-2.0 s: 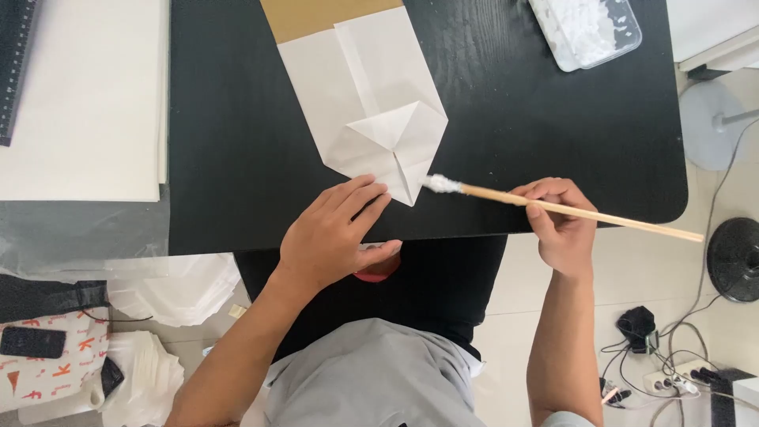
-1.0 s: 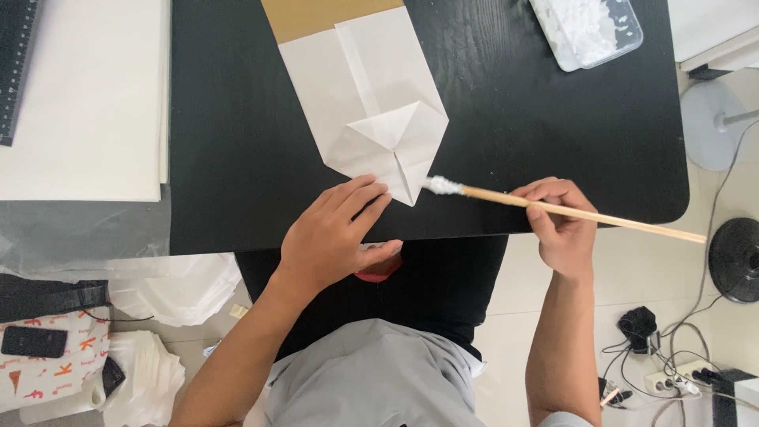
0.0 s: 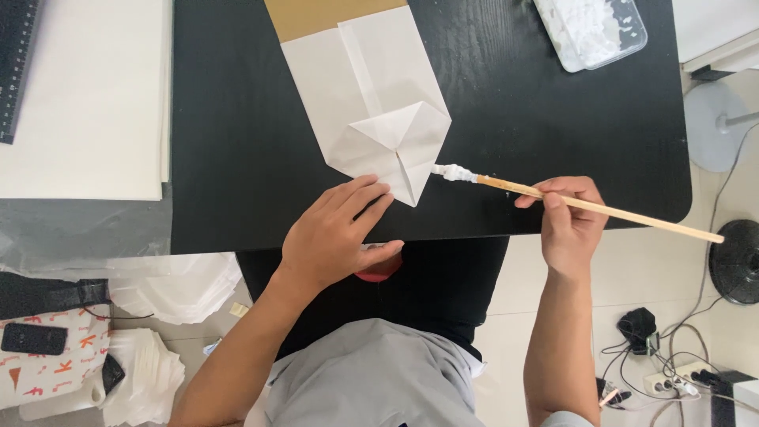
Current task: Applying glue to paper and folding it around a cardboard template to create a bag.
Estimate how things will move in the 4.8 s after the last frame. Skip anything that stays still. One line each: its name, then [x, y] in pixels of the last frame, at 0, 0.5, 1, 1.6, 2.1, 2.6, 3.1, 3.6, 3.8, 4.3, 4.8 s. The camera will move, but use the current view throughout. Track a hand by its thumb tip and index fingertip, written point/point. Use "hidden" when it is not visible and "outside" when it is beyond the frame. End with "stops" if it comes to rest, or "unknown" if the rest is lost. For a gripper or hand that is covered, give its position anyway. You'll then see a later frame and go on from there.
wooden glue stick: [578, 204] [573, 203] [568, 210] [573, 208] [571, 210] [571, 207] [574, 192] [532, 190] stops
left hand: [400, 244]/[390, 200] [400, 243]/[390, 200] [400, 244]/[389, 201] [399, 244]/[390, 200] [400, 244]/[391, 200] [400, 245]/[390, 200] [394, 226]/[378, 190] [358, 204]/[366, 184] stops
right hand: [550, 188]/[544, 186] [529, 191]/[528, 189] [521, 197]/[520, 197] [530, 192]/[527, 191] [525, 197]/[522, 197] [526, 192]/[526, 191] [536, 178]/[522, 180] [491, 185]/[487, 182] [484, 188]/[478, 185] stops

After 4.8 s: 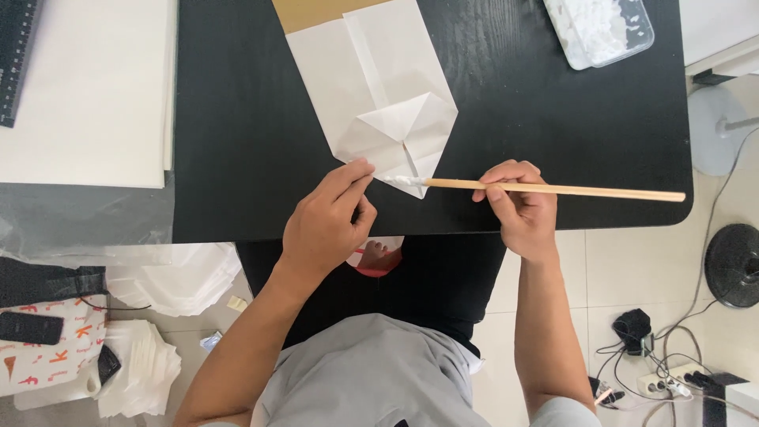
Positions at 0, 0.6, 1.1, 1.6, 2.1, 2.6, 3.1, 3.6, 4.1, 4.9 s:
wooden glue stick: [536, 189] [560, 185] [561, 189] [569, 188] [570, 189] [572, 189] [574, 186] [572, 187] [569, 183] [574, 187]
left hand: [360, 196]/[369, 175] [361, 195]/[370, 177] [362, 195]/[371, 177] [395, 213]/[391, 181] [404, 226]/[391, 186] [407, 225]/[389, 183] [403, 237]/[400, 191] [397, 296]/[414, 240] [396, 296]/[433, 235] [359, 195]/[394, 179]
right hand: [486, 182]/[481, 183] [507, 176]/[501, 180] [519, 176]/[513, 180] [536, 177]/[527, 177] [540, 176]/[532, 177] [540, 176]/[532, 176] [546, 175]/[539, 177] [544, 175]/[536, 179] [528, 171]/[520, 176] [533, 172]/[524, 177]

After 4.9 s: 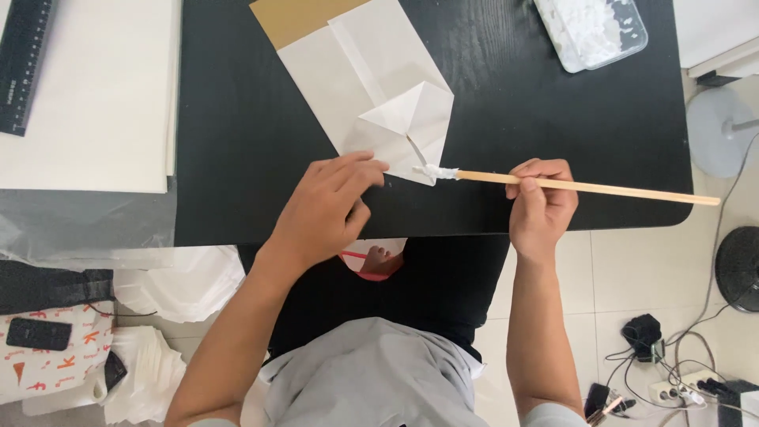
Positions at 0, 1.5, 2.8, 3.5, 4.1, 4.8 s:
wooden glue stick: [567, 186] [490, 90] [511, 58] [494, 67] [486, 77] [506, 68]
left hand: [354, 198]/[388, 181] [324, 176]/[348, 140] stops
right hand: [525, 173]/[517, 177] [452, 104]/[438, 111] [449, 87]/[433, 100] [450, 89]/[440, 106] [447, 96]/[438, 113] [446, 93]/[432, 110]

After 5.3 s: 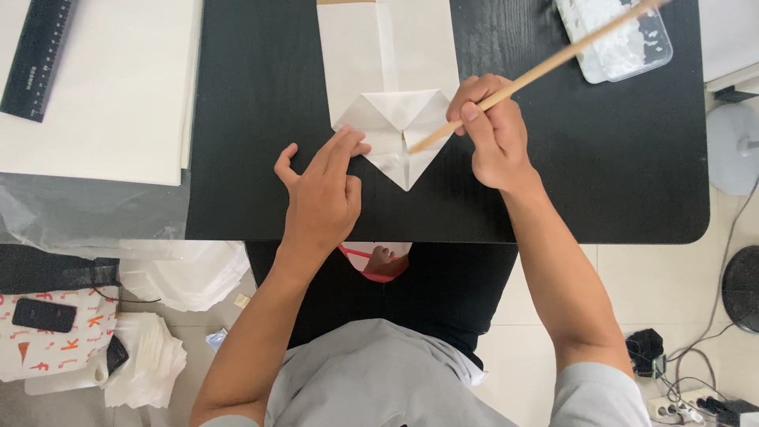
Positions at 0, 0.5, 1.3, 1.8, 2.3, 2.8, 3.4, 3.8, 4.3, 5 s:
wooden glue stick: [525, 79] [509, 91] [516, 90] [522, 85] [512, 94] [601, 92] [686, 86] [638, 114] stops
white paper bag on cardboard template: [387, 57] [387, 57] [387, 57] [387, 57] [387, 57] [386, 57] [397, 92] [397, 125] [395, 129] [391, 128]
left hand: [339, 179]/[364, 140] [337, 179]/[363, 141] [335, 180]/[363, 141] [336, 181]/[363, 140] [336, 178]/[362, 140] [340, 179]/[365, 142] [403, 241]/[375, 184] [382, 240]/[379, 200] [388, 234]/[380, 205] [388, 237]/[383, 203]
right hand: [470, 104]/[454, 117] [475, 104]/[463, 126] [478, 104]/[468, 125] [472, 107]/[458, 126] [475, 110]/[464, 133] [542, 83]/[532, 85] [657, 68]/[656, 60] [635, 135]/[673, 72] outside/[730, 241] [451, 234]/[423, 222]

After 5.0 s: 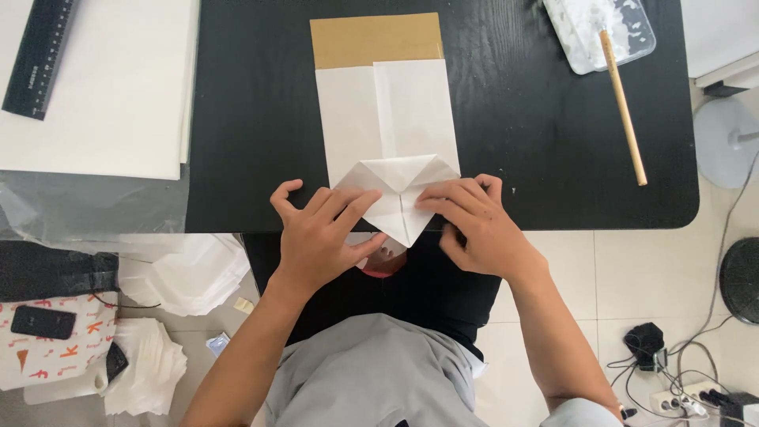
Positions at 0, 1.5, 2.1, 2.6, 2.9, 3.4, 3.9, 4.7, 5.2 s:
white paper bag on cardboard template: [385, 120] [386, 118] [388, 111] [378, 104] stops
left hand: [385, 227]/[380, 192] [382, 204]/[389, 198] [383, 196]/[393, 179] [377, 192]/[393, 168] [376, 191]/[393, 168] [390, 197]/[399, 170] [377, 188]/[395, 162] [365, 220]/[368, 203] [363, 218]/[367, 205]
right hand: [446, 222]/[419, 211] [418, 194]/[420, 193] [402, 226]/[394, 210] [388, 233]/[398, 192] [398, 233]/[407, 195] [396, 232]/[408, 192] [382, 221]/[395, 173] [384, 214]/[393, 174] [366, 249]/[377, 202]

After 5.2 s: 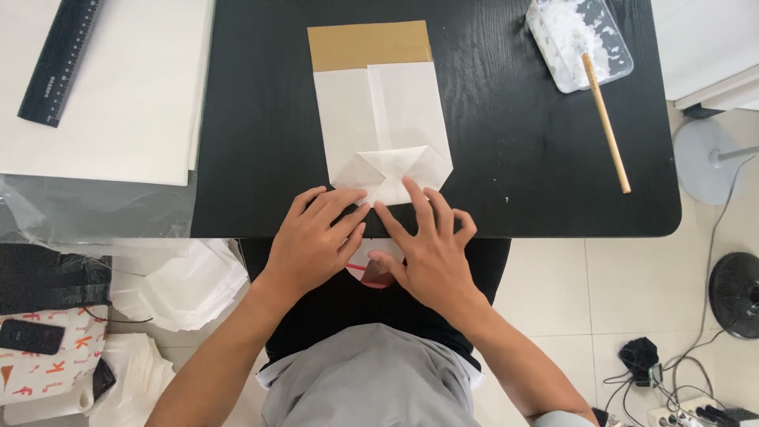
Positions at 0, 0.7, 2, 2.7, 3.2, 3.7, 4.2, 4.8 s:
white paper bag on cardboard template: [378, 115] [379, 119] [378, 114] [387, 163] [391, 170] [398, 162] [380, 191] [309, 213]
left hand: [365, 222]/[368, 210] [380, 203]/[378, 192] [392, 178]/[389, 161] [374, 256]/[381, 248] [370, 260]/[370, 264] [396, 261]/[388, 272] [386, 264]/[381, 255] [217, 161]/[183, 207]
right hand: [368, 252]/[378, 207] [420, 189]/[434, 149] [401, 179]/[407, 162] [419, 245]/[419, 237] [433, 242]/[432, 250] [442, 268]/[453, 211] [427, 258]/[421, 234] [398, 280]/[393, 272]

